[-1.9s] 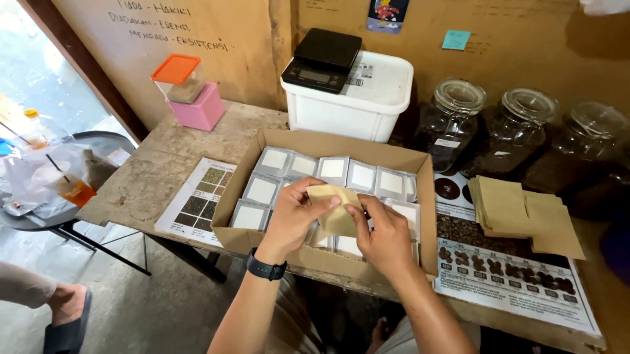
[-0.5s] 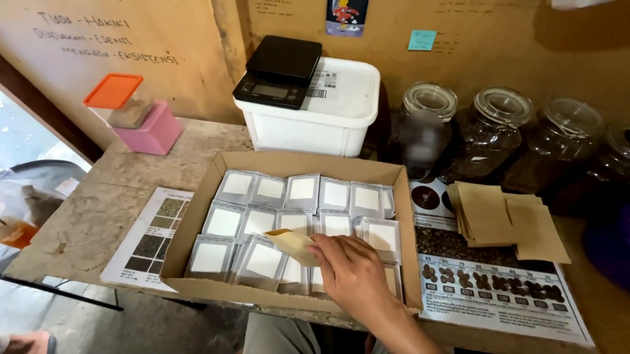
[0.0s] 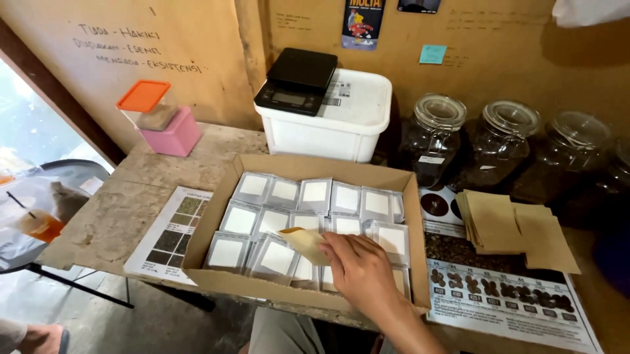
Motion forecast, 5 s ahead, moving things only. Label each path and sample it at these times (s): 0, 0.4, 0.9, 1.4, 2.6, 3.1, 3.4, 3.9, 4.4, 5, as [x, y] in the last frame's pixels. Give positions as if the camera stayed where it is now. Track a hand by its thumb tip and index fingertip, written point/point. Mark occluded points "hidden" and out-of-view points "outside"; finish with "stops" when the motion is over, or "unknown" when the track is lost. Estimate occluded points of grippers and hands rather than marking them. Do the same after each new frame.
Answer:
brown kraft paper pouch: [307, 244] [307, 243] [308, 239] [310, 250] [317, 243] [315, 245] [315, 243] [315, 242] [315, 246] [322, 224]
right hand: [327, 247]/[325, 238] [326, 245]/[325, 235] [328, 241]/[329, 231] [330, 246]/[333, 241] [381, 317]/[387, 316] unknown

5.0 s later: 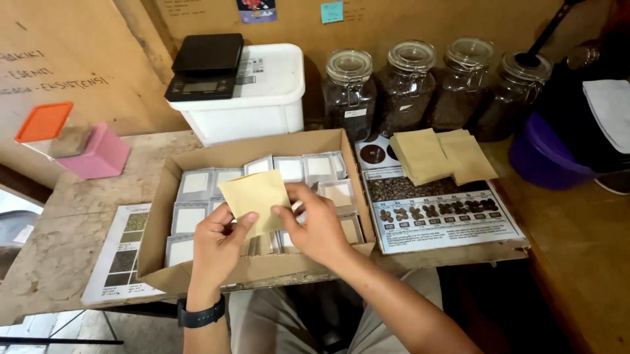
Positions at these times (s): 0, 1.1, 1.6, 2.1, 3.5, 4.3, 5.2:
brown kraft paper pouch: [257, 201] [258, 201] [257, 198] [256, 201] [273, 211] stops
left hand: [255, 214]/[255, 213] [249, 212]/[222, 231] [248, 210]/[217, 229] [246, 210]/[251, 206] [267, 222]/[265, 225] [268, 220]/[246, 238] [262, 225]/[259, 227]

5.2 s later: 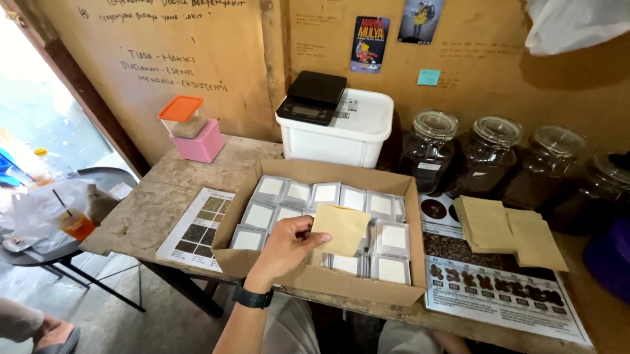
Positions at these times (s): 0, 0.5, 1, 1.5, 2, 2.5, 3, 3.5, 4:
brown kraft paper pouch: [340, 229] [336, 227] [325, 213] [322, 216] [329, 224] [325, 219] [312, 229] stops
left hand: [328, 238]/[324, 239] [322, 236]/[320, 237] [317, 218]/[317, 217] [310, 224]/[308, 218] [323, 246]/[318, 223] [316, 225]/[315, 221] [298, 210]/[297, 225] [308, 224]/[303, 217] [313, 225]/[304, 216]

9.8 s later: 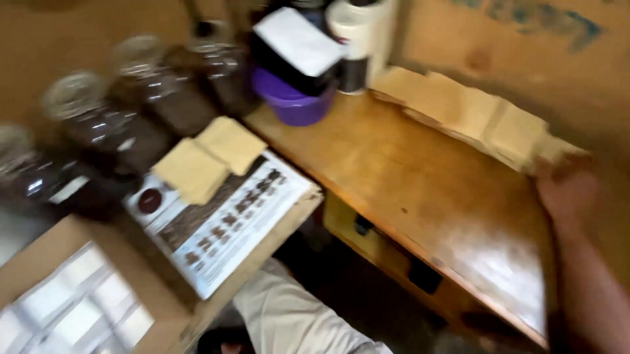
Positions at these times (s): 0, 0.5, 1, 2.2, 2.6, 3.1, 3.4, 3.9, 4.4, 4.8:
brown kraft paper pouch: [191, 170] [191, 170] [191, 170] [166, 172] [49, 289] outside outside outside outside outside

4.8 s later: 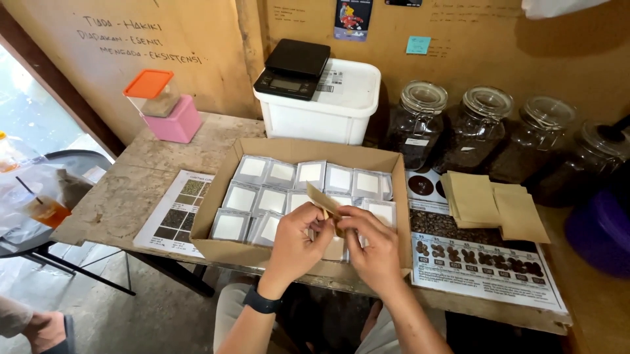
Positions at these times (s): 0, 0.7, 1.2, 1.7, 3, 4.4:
brown kraft paper pouch: [325, 206] [328, 192] [299, 215] [272, 214] [278, 213] [214, 182]
left hand: [334, 222]/[325, 231] [325, 220]/[319, 232] [288, 196]/[297, 176] [277, 199]/[257, 183] [278, 200]/[254, 177] [196, 171]/[191, 163]
right hand: [347, 224]/[338, 222] [339, 226]/[334, 216] [323, 242]/[318, 237] [311, 238]/[315, 231] [294, 251]/[300, 245] [294, 247]/[285, 213]

